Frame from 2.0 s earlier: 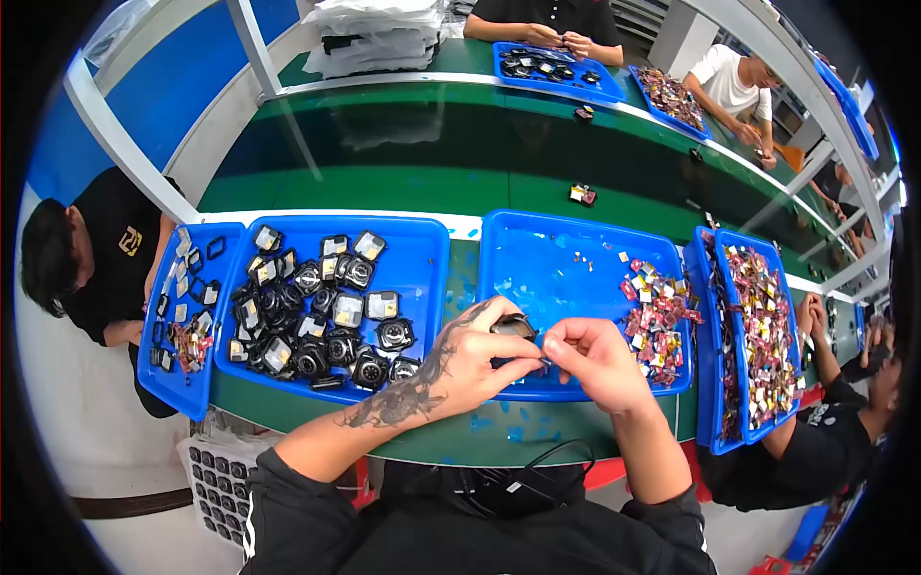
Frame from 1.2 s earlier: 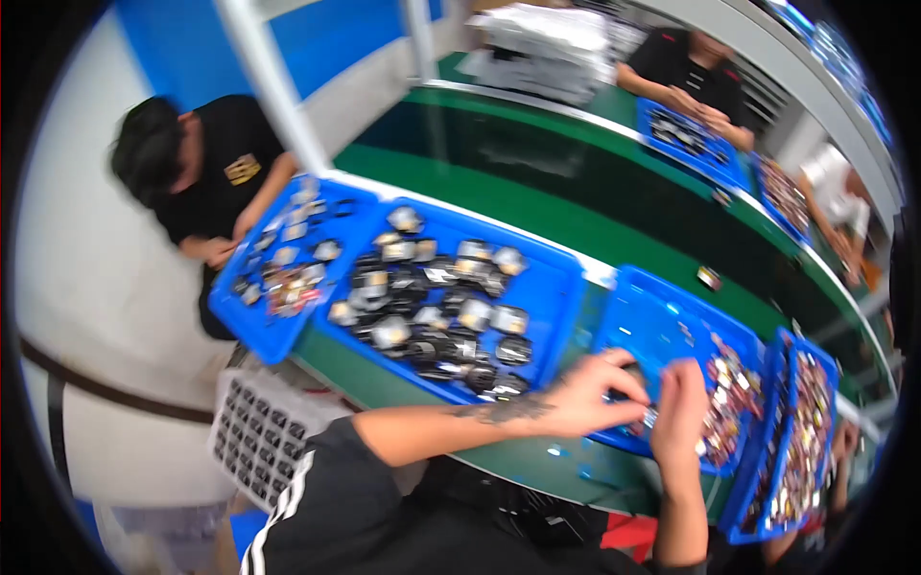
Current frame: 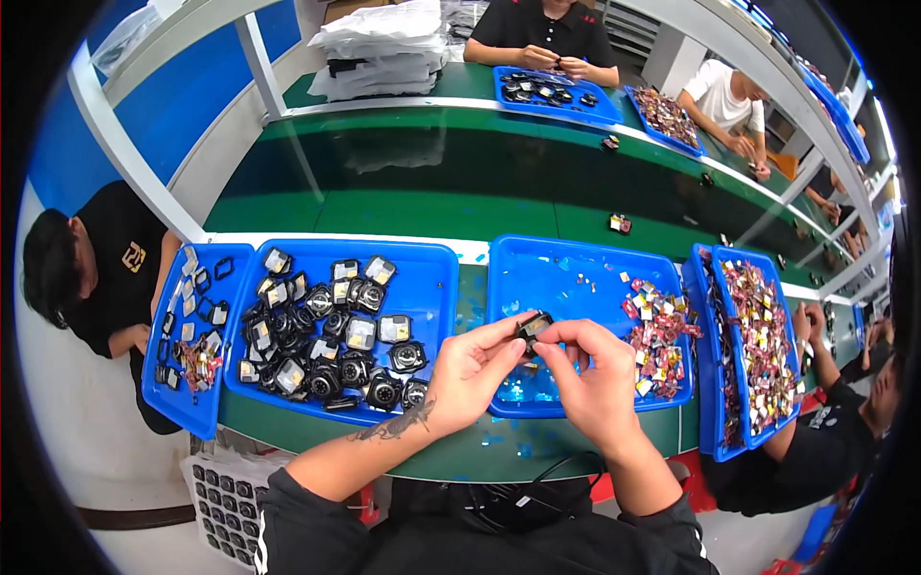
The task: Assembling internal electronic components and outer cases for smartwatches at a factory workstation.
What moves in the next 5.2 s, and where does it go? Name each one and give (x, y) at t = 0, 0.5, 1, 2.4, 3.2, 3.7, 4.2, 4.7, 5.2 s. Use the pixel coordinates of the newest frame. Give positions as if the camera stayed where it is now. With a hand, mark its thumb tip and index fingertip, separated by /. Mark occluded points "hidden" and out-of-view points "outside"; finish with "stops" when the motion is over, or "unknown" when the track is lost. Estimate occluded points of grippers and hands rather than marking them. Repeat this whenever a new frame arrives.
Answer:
black smartwatch case: (534, 328) (546, 330) (548, 335) (505, 402) (548, 336) (552, 342) (509, 301) (554, 219) (572, 232)
black smartwatch case: (360, 333) (360, 333) (360, 333) (360, 333) (360, 333) (360, 333) (360, 333) (422, 329) (495, 321)
red circuit board with battery: (530, 356) (533, 371) (536, 372) (545, 405) (548, 354) (544, 354) (507, 312) (535, 270) (563, 226)
left hand: (522, 346)/(533, 313) (517, 351)/(529, 320) (520, 355)/(533, 322) (555, 381)/(563, 370) (526, 365)/(534, 331) (525, 366)/(534, 329) (497, 341)/(490, 280) (398, 329)/(395, 313) (496, 303)/(505, 296)
right hand: (542, 346)/(550, 338) (534, 349)/(539, 341) (537, 352)/(543, 351) (583, 361)/(581, 356) (550, 360)/(567, 341) (546, 361)/(574, 341) (538, 306)/(549, 269) (558, 215)/(570, 199) (601, 396)/(604, 387)

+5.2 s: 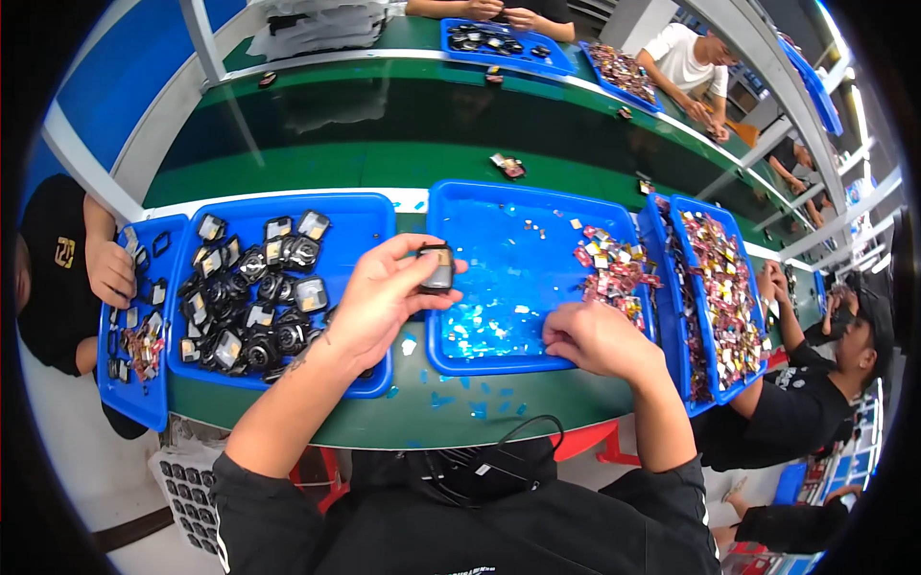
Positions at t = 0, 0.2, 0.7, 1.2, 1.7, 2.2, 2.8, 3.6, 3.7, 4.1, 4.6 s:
black smartwatch case: (435, 269) (439, 277) (444, 283) (434, 279) (437, 262) (446, 273) (463, 277) (466, 283) (471, 293) (438, 253) (451, 303)
red circuit board with battery: hidden hidden (479, 312) (469, 319) (488, 282) (450, 299) (460, 317) (457, 331) (460, 334) (445, 299) (466, 353)
left hand: (435, 250)/(446, 243) (446, 270)/(447, 231) (479, 327)/(481, 302) (470, 309)/(469, 301) (460, 299)/(472, 265) (449, 288)/(455, 247) (456, 305)/(470, 258) (457, 310)/(474, 266) (458, 310)/(477, 266) (435, 266)/(447, 226) (482, 319)/(494, 296)
right hand: (557, 350)/(559, 340) (563, 344)/(561, 333) (497, 315)/(497, 304) (510, 276)/(509, 262) (508, 284)/(509, 275) (468, 305)/(474, 295) (469, 301)/(472, 291) (468, 306)/(484, 309) (473, 303)/(498, 303) (478, 307)/(493, 281) (511, 303)/(514, 294)

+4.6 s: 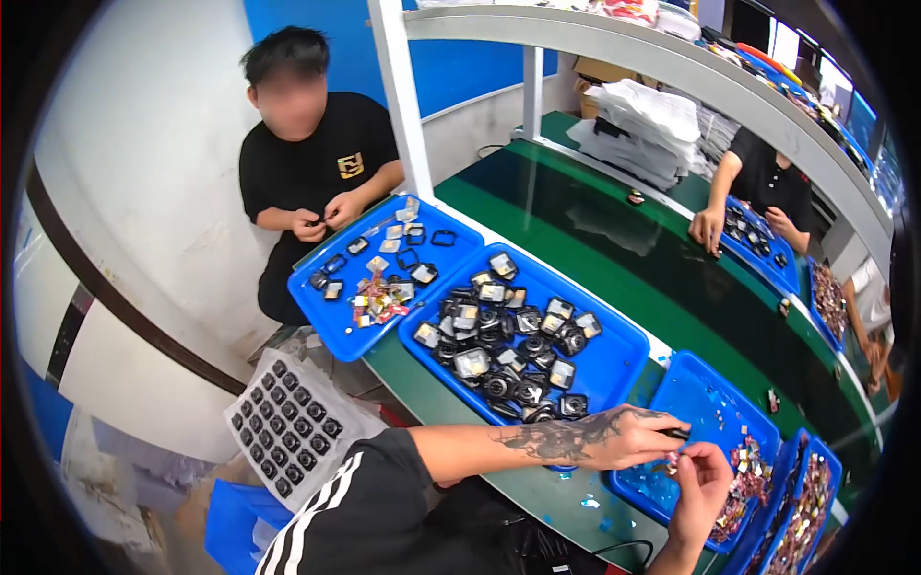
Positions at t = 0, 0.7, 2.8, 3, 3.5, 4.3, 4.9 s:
black smartwatch case: (672, 433) (692, 418) (735, 349) (759, 363) stops
black smartwatch case: (561, 374) (561, 374) hidden (599, 360) (646, 396) (649, 438) (644, 427)
red circuit board with battery: (672, 464) (690, 437) (730, 345) (759, 359) stops
red circuit board with battery: hidden hidden hidden hidden (736, 438) (673, 434) (652, 456)
left hand: (658, 454)/(676, 441) (641, 443)/(670, 418) (541, 374)/(558, 367) (596, 357)/(607, 343) (655, 391)/(650, 383) (644, 455)/(676, 448) (649, 468)/(646, 456)
right hand: (679, 452)/(685, 447) (662, 439)/(676, 431) (695, 343)/(712, 331) (740, 351)/(747, 342) (721, 453)/(732, 448) (680, 434)/(670, 436) (657, 457)/(665, 447)

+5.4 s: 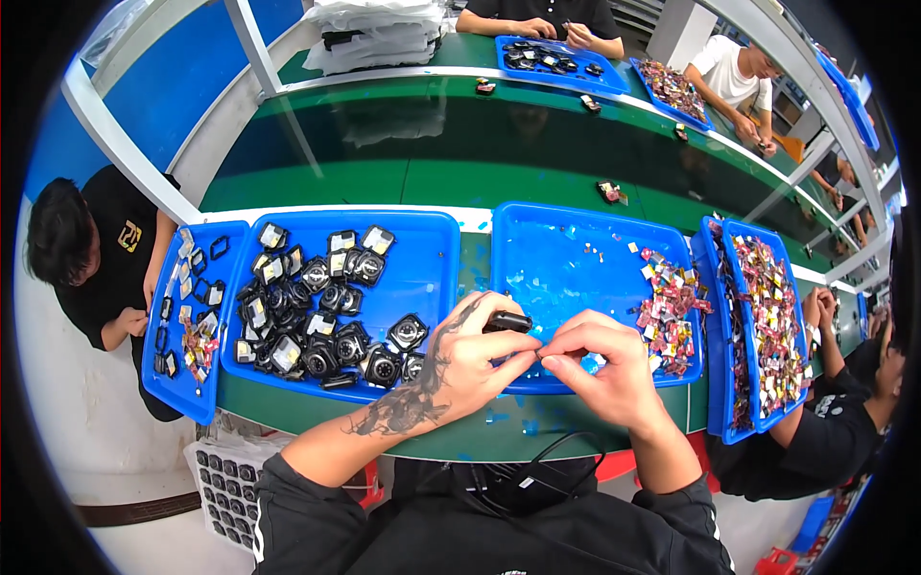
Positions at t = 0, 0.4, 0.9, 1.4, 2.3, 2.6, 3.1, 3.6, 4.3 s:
black smartwatch case: (508, 322) (514, 324) (493, 304) (483, 293) (526, 297) (536, 299) (534, 301) (530, 297) (532, 317)
red circuit board with battery: (538, 355) (542, 345) (532, 334) (529, 321) (524, 319) (537, 338) (534, 336) (537, 338) (543, 348)
left hand: (529, 355)/(530, 341) (529, 349)/(533, 339) (530, 336)/(528, 326) (520, 318)/(518, 313) (518, 317)/(526, 274) (522, 324)/(535, 285) (522, 330)/(535, 292) (516, 314)/(528, 275) (524, 349)/(540, 331)
right hand: (548, 359)/(549, 350) (547, 323)/(548, 319) (555, 328)/(555, 303) (555, 321)/(556, 297) (535, 316)/(542, 310) (543, 318)/(543, 309) (541, 323)/(541, 323) (540, 318)/(565, 307) (563, 339)/(566, 326)

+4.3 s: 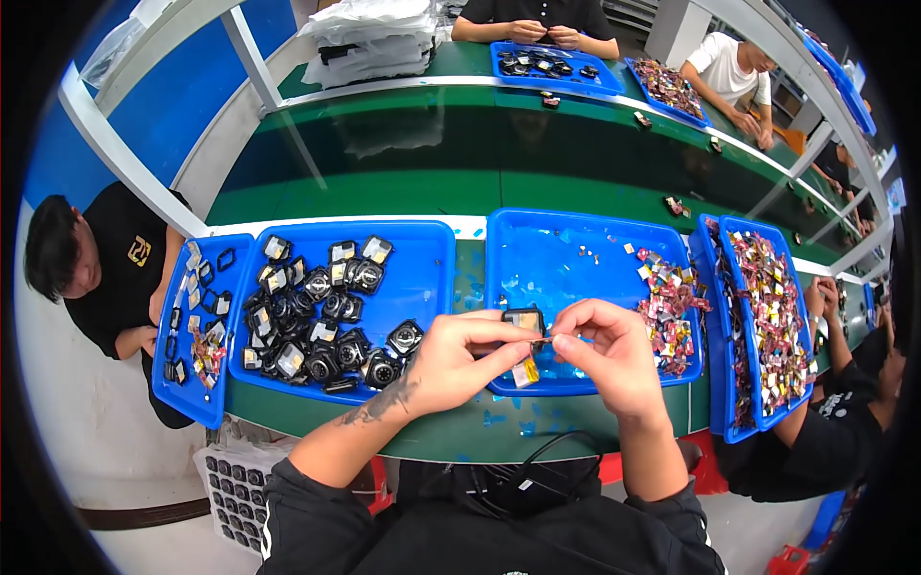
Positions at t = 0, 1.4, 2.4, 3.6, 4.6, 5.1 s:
black smartwatch case: (524, 323) (499, 314) (561, 187) (629, 198) stops
black smartwatch case: hidden hidden hidden (453, 297) (475, 323) (487, 337)
red circuit board with battery: (534, 354) (500, 324) (552, 181) (622, 190) stops
red circuit board with battery: hidden hidden hidden (613, 258) (522, 332) (525, 328)
left hand: (516, 355)/(532, 337) (523, 340)/(521, 277) (372, 283)/(374, 268) (460, 286)/(464, 268) (510, 323)/(498, 312) (524, 340)/(524, 333)
right hand: (553, 345)/(556, 332) (537, 328)/(558, 304) (569, 188)/(585, 171) (626, 255)/(620, 234) (539, 323)/(544, 325) (530, 319)/(533, 312)

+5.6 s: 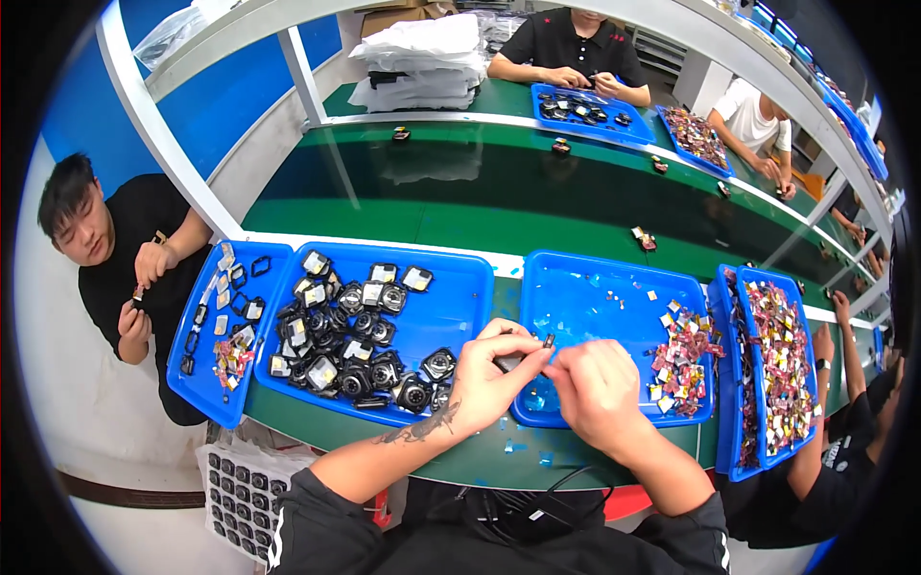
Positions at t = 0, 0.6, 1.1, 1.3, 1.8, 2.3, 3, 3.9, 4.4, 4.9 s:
black smartwatch case: (507, 359) (520, 335) (545, 352) (545, 360) (550, 339) (553, 344) (552, 343) (526, 381) (561, 359) (562, 301)
red circuit board with battery: (548, 344) (597, 357) (560, 356) (560, 367) (542, 371) (542, 382) (550, 388) (557, 375) (558, 366) (555, 305)
left hand: (544, 357)/(545, 349) (531, 335)/(529, 311) (539, 360)/(543, 323) (532, 363)/(537, 336) (539, 362)/(542, 327) (541, 371)/(548, 337) (532, 373)/(553, 346) (547, 391)/(552, 378) (550, 382)/(561, 358) (506, 327)/(510, 279)
right hand: (551, 368)/(560, 363) (614, 344)/(616, 344) (562, 359)/(561, 351) (562, 353)/(562, 343) (554, 361)/(557, 351) (552, 361)/(563, 355) (560, 374)/(570, 357) (578, 383)/(580, 375) (566, 380)/(587, 357) (576, 303)/(583, 271)

